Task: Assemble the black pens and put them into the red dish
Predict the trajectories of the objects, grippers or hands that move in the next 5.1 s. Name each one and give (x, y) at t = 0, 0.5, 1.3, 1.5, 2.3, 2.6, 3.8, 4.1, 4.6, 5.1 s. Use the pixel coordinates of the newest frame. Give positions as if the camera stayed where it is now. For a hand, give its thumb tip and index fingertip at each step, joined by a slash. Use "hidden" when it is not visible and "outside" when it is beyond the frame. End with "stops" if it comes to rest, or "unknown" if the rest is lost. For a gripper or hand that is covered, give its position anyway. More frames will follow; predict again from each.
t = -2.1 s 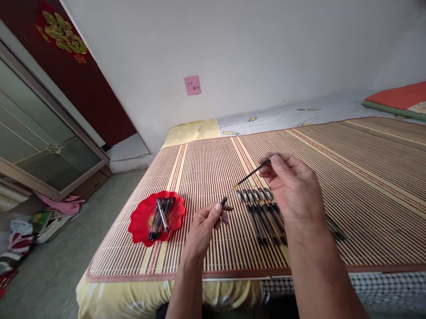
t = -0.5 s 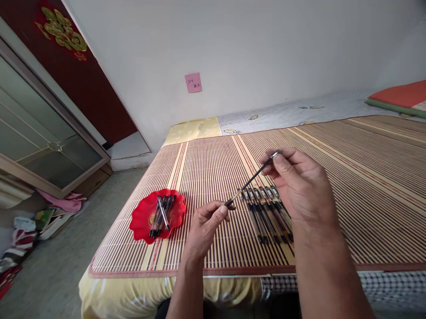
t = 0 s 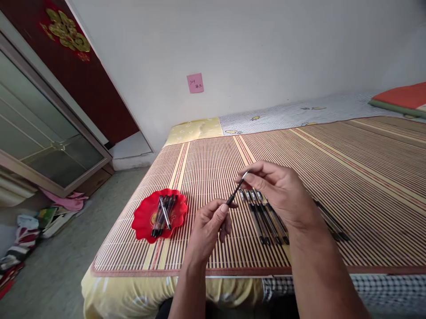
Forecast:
clear pen barrel with black grip: (225, 210) (224, 216) (232, 213) (227, 213) (227, 214) (228, 216) (232, 214) (236, 215) (227, 210) (218, 205)
left hand: (228, 203)/(238, 206) (227, 203)/(237, 205) (236, 204)/(242, 208) (230, 202)/(239, 206) (231, 204)/(234, 205) (231, 203)/(238, 208) (245, 215)/(226, 218) (237, 212)/(246, 220) (233, 209)/(230, 217) (223, 203)/(221, 210)
right hand: (239, 178)/(236, 176) (233, 185)/(226, 185) (229, 187)/(240, 197) (232, 190)/(231, 193) (230, 189)/(234, 192) (229, 188)/(229, 192) (230, 186)/(237, 191) (234, 183)/(241, 189) (238, 179)/(235, 187) (240, 199)/(241, 205)

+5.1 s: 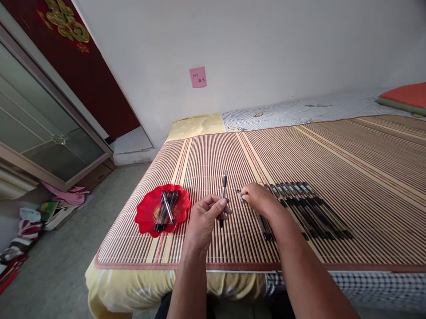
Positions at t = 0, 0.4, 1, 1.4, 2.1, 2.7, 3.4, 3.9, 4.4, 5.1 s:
clear pen barrel with black grip: (223, 200) (224, 201) (231, 204) (231, 203) (168, 204) (166, 205) (164, 207) hidden hidden hidden
clear and black pen cap: (240, 195) (235, 195) (251, 164) (236, 179) (166, 186) (165, 197) (166, 196) hidden hidden hidden
left hand: (229, 199)/(226, 206) (231, 201)/(226, 206) (238, 204)/(231, 211) (236, 203)/(234, 208) (171, 202)/(168, 203) (172, 212)/(167, 207) (161, 211)/(161, 209) (158, 206)/(158, 203) (160, 204)/(160, 202) (259, 219)/(259, 205)
right hand: (243, 196)/(244, 201) (238, 199)/(236, 202) (250, 167)/(248, 165) (235, 184)/(234, 183) (230, 183)/(228, 183) (226, 186)/(225, 187) (224, 187)/(224, 188) (224, 188)/(223, 190) (242, 171)/(240, 172) (284, 150)/(279, 151)

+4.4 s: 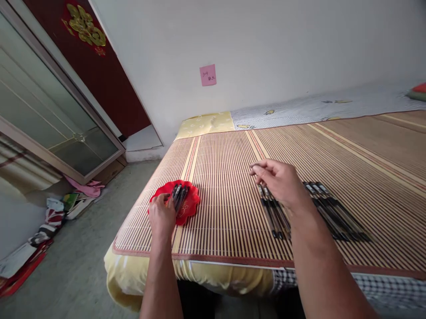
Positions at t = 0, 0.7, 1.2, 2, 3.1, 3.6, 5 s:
clear pen barrel with black grip: (270, 219) (270, 219) (270, 219) (268, 216) (232, 206) (211, 193) (231, 191)
black ink refill with tip: hidden hidden hidden hidden (235, 210) (224, 214) (257, 159)
left hand: (170, 198)/(170, 196) (266, 216)/(267, 203) (271, 223)/(268, 208) (265, 221)/(268, 213) (234, 212)/(231, 216) (214, 199)/(212, 203) (229, 199)/(231, 200)
right hand: (251, 167)/(248, 169) (295, 146)/(290, 147) (305, 143)/(298, 145) (297, 146)/(291, 147) (238, 206)/(242, 206) (227, 203)/(235, 206) (260, 154)/(266, 148)

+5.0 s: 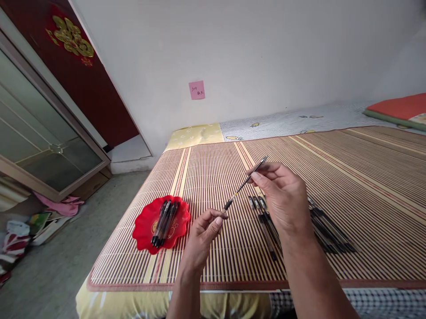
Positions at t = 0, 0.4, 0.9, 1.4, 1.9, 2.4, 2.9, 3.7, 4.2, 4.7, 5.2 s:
clear pen barrel with black grip: (224, 210) (224, 211) (225, 211) (224, 220) (227, 222) (227, 219) (228, 220) (229, 222) (232, 223) (234, 223) (222, 215)
left hand: (223, 218)/(225, 218) (222, 218)/(225, 219) (223, 219)/(226, 219) (224, 217)/(233, 224) (227, 219)/(235, 225) (228, 221)/(235, 224) (230, 222)/(236, 226) (231, 223)/(236, 225) (237, 227)/(234, 230) (233, 225)/(239, 226) (225, 221)/(222, 221)
right hand: (251, 173)/(256, 167) (252, 172)/(257, 166) (247, 176)/(250, 171) (245, 176)/(236, 176) (234, 195)/(230, 195) (235, 189)/(230, 195) (233, 192)/(233, 197) (231, 193)/(233, 199) (228, 193)/(229, 200) (230, 190)/(230, 197) (247, 184)/(239, 186)

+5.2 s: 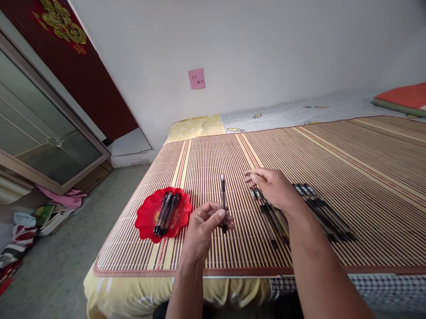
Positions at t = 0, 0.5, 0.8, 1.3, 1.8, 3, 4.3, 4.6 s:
clear pen barrel with black grip: (224, 205) (218, 202) (220, 203) (226, 207) (228, 206) (165, 210) hidden hidden
clear and black pen cap: (253, 193) (245, 197) (242, 198) (249, 164) (232, 180) (166, 199) hidden hidden
left hand: (226, 210)/(223, 211) (221, 205)/(217, 209) (224, 207)/(219, 210) (230, 212)/(224, 213) (231, 212)/(227, 214) (165, 216)/(164, 218) (275, 241)/(272, 219) (272, 236)/(269, 218)
right hand: (249, 174)/(240, 177) (250, 199)/(250, 203) (243, 203)/(244, 204) (248, 163)/(246, 161) (231, 181)/(229, 179) (227, 187)/(226, 186) (350, 130)/(327, 144) (357, 128)/(329, 142)

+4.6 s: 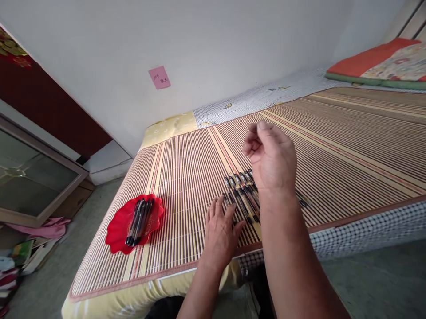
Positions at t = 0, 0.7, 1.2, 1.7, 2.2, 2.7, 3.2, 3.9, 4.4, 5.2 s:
clear pen barrel with black grip: (234, 209) (211, 206) (201, 211) (197, 211) (177, 196) (182, 196) (189, 198) stops
black ink refill with tip: hidden hidden (205, 203) (200, 205) (179, 194) (186, 188) (197, 163) (199, 161) (196, 167) hidden
left hand: (240, 221)/(236, 206) (210, 218)/(214, 217) (198, 215)/(198, 219) (197, 219)/(196, 220) (182, 209)/(179, 211) (183, 206)/(185, 205) (188, 207)/(193, 203) (188, 207)/(193, 203) (188, 208)/(193, 204) (189, 209)/(196, 206)
right hand: (261, 114)/(251, 130) (243, 122)/(237, 137) (221, 136)/(220, 146) (207, 147)/(206, 154) (174, 193)/(179, 193) (184, 179)/(189, 183) (198, 156)/(199, 163) (200, 154)/(202, 160) (196, 161)/(199, 166) (189, 171)/(185, 173)

